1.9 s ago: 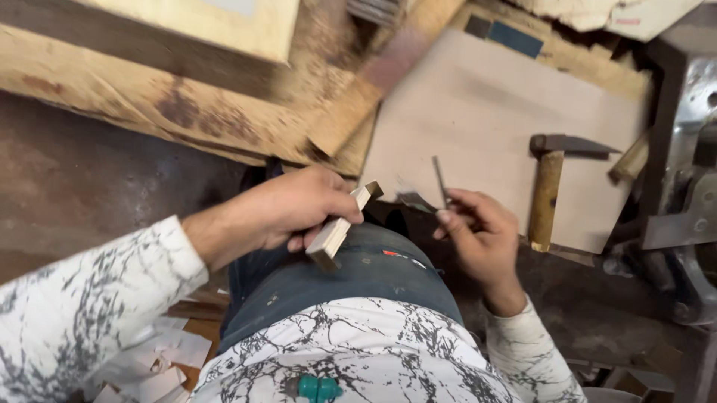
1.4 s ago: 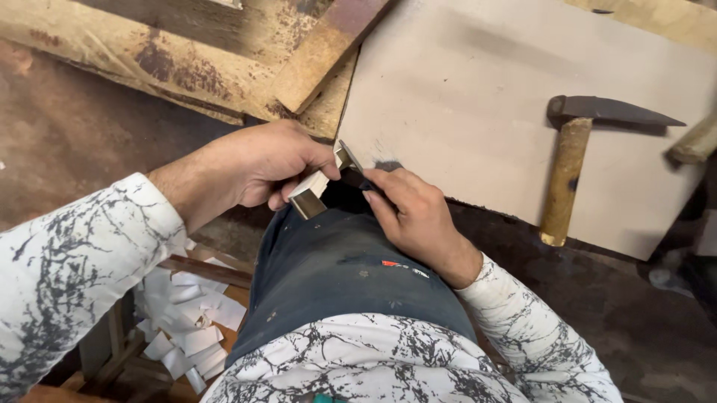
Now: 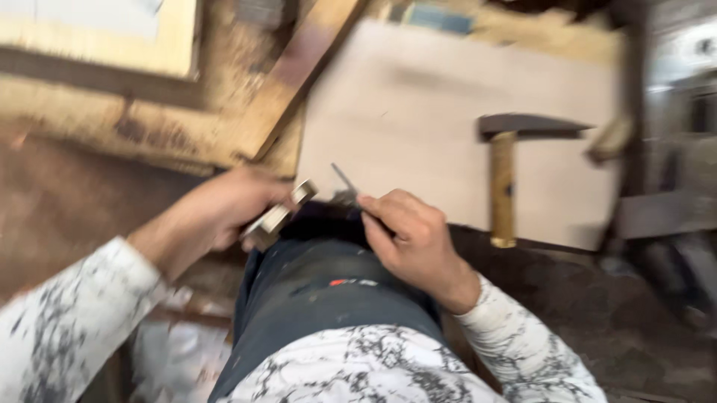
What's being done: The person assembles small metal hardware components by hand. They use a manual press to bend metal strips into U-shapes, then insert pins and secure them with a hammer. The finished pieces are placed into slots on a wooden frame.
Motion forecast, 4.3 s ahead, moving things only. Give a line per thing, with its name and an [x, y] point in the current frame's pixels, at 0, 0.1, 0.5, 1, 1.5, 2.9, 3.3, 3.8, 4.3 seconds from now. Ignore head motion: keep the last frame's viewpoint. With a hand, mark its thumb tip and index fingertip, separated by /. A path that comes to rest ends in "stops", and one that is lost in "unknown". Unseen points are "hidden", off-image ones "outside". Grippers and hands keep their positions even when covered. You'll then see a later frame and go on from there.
long grey-faced plywood strip: [277, 217] [272, 218] [227, 142] [276, 186] [260, 204] [293, 187] [288, 179] [291, 185] [277, 181]
U-shaped bent steel strip: [280, 217] [275, 221] [232, 130] [283, 172] [265, 190] [271, 201] [263, 197] [267, 200] [256, 172]
thin metal file: [351, 188] [374, 188] [375, 188] [338, 236] [345, 249] [298, 186] [312, 202] [321, 197] [362, 181]
left hand: [294, 201]/[296, 210] [289, 198]/[295, 188] [233, 136]/[217, 106] [275, 172]/[265, 144] [289, 199]/[283, 195] [291, 185]/[273, 189] [289, 180]/[275, 185] [292, 177]/[279, 184] [292, 174]/[269, 163]
right hand: [368, 217]/[363, 198] [382, 212]/[379, 190] [383, 210]/[381, 185] [320, 230]/[329, 196] [327, 243]/[328, 226] [303, 220]/[301, 201] [320, 234]/[316, 214] [325, 227]/[321, 206] [363, 212]/[367, 190]

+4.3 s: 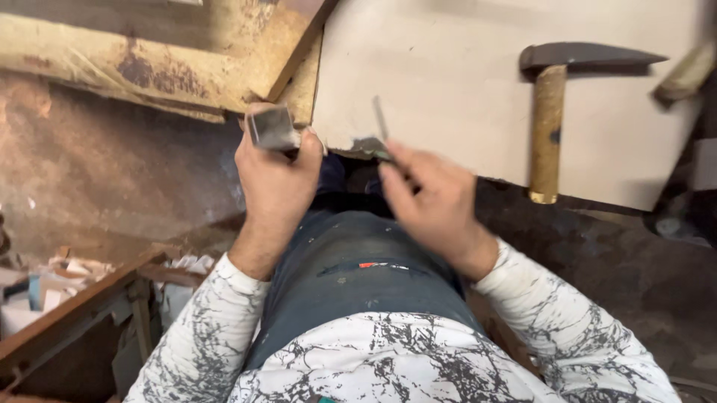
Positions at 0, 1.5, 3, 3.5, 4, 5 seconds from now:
long grey-faced plywood strip: [294, 138] [296, 72] stops
U-shaped bent steel strip: [272, 129] outside outside outside outside outside
thin metal file: [383, 129] hidden [370, 16] stops
left hand: [309, 130]/[285, 119] outside outside outside outside outside
right hand: [386, 170]/[390, 145] outside unknown

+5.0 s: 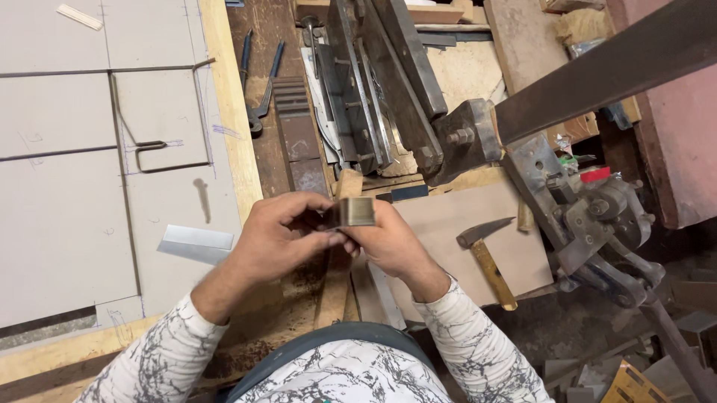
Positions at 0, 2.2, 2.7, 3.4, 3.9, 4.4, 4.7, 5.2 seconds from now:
U-shaped bent steel strip: [353, 213] [384, 41] [378, 42] [365, 20] [366, 90] [251, 317] [206, 340] [135, 294]
long steel press lever: [616, 65] hidden hidden [487, 252] [576, 186] [447, 235] hidden hidden
left hand: [335, 241]/[335, 207] [372, 64]/[372, 46] [367, 65]/[370, 46] [366, 41]/[357, 23] [365, 117]/[358, 91] [306, 342]/[289, 337] [265, 353]/[252, 348] [119, 343]/[106, 329]

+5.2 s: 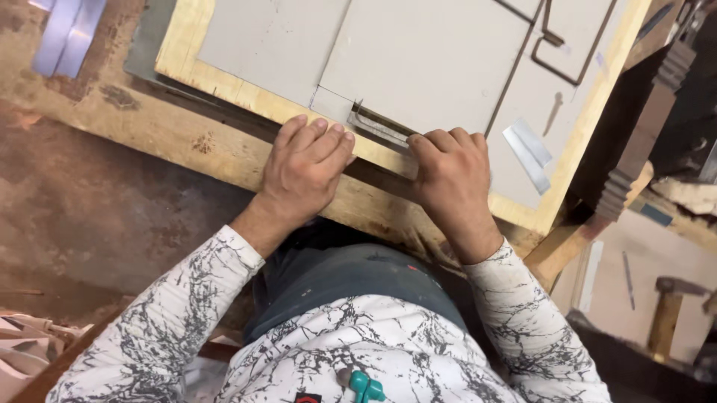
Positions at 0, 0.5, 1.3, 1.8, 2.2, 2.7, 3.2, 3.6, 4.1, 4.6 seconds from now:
long grey-faced plywood strip: [590, 275] [590, 275] [590, 275] [513, 154] [402, 117] [402, 121] [404, 129] [417, 134] [414, 132] [410, 134]
U-shaped bent steel strip: [390, 124] [393, 112] [396, 146] stops
red-stained wooden beater block: [583, 233] [583, 233] [583, 233] [583, 233] [583, 233] [583, 233] [583, 233] [583, 233] [599, 227] [654, 207]
left hand: [348, 154]/[351, 133] [346, 141]/[353, 126] [346, 136]/[353, 132] [379, 144]/[375, 101] [386, 165]/[403, 84] [390, 135]/[395, 98] [391, 138]/[391, 106] [394, 134]/[390, 107] [382, 101]/[379, 99] [381, 107]/[384, 97]
right hand: [425, 150]/[409, 139] [417, 142]/[409, 140] [563, 281]/[587, 293] [519, 178]/[535, 168] [416, 142]/[428, 115] [423, 145]/[434, 120] [423, 146]/[438, 121] [498, 151]/[527, 130] [560, 228]/[590, 237] [621, 240]/[630, 229]

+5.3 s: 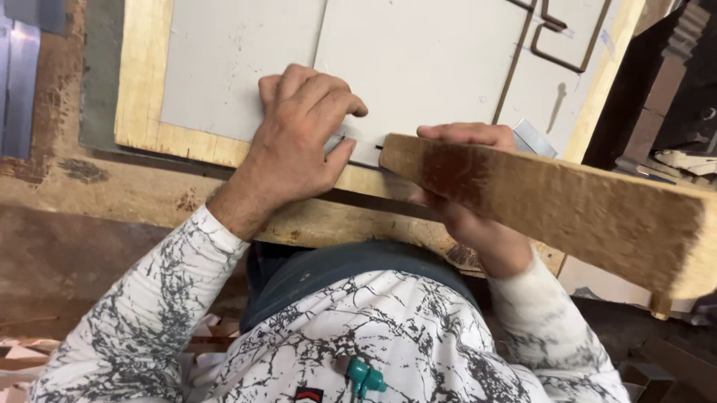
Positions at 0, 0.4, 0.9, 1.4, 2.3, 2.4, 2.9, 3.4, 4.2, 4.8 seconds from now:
long grey-faced plywood strip: [367, 153] [421, 154] stops
red-stained wooden beater block: [538, 201] [538, 210] [568, 272] [602, 265] [608, 223] [588, 233] [571, 245] [558, 239] [577, 257] [577, 257]
left hand: [351, 141]/[357, 116] [320, 135]/[354, 107] [315, 133]/[352, 103] [376, 164]/[378, 155] [378, 193]/[375, 166] [377, 193]/[375, 165] [374, 200]/[376, 158] [376, 199]/[378, 155] [374, 175]/[365, 137] [373, 185]/[360, 149]
right hand: [419, 183]/[458, 133] [397, 187]/[441, 139] [467, 246]/[515, 205] [513, 237]/[571, 204] [558, 245]/[577, 256] [545, 250]/[568, 257] [533, 260]/[560, 273] [535, 256]/[557, 259] [575, 390]/[482, 359] outside

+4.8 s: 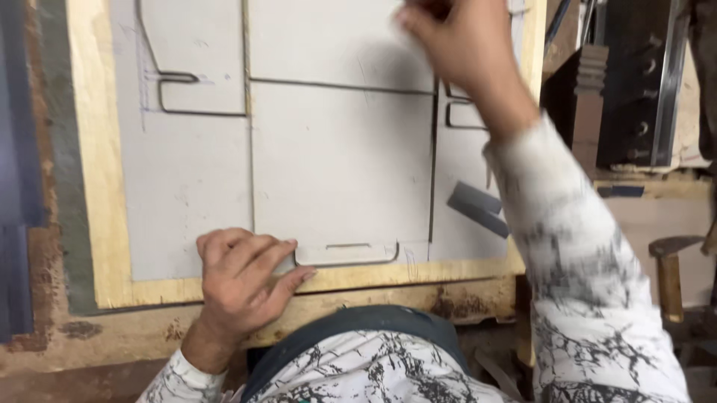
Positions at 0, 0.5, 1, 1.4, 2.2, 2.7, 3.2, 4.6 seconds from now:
small plywood piece: hidden outside [469, 253] [553, 308] [597, 285] [597, 268] [597, 268] [577, 270]
left hand: [313, 274]/[292, 248] [303, 264]/[283, 243] [452, 280]/[443, 244] [554, 304]/[552, 295] [569, 305]/[568, 293] [561, 308]/[558, 297] [586, 289]/[581, 278] [559, 289]/[555, 281]
right hand: [406, 13]/[410, 6] outside [458, 264]/[467, 251] [566, 307]/[559, 294] [594, 285]/[593, 278] [609, 178]/[611, 166] [594, 143]/[599, 135] [586, 273]/[591, 268]

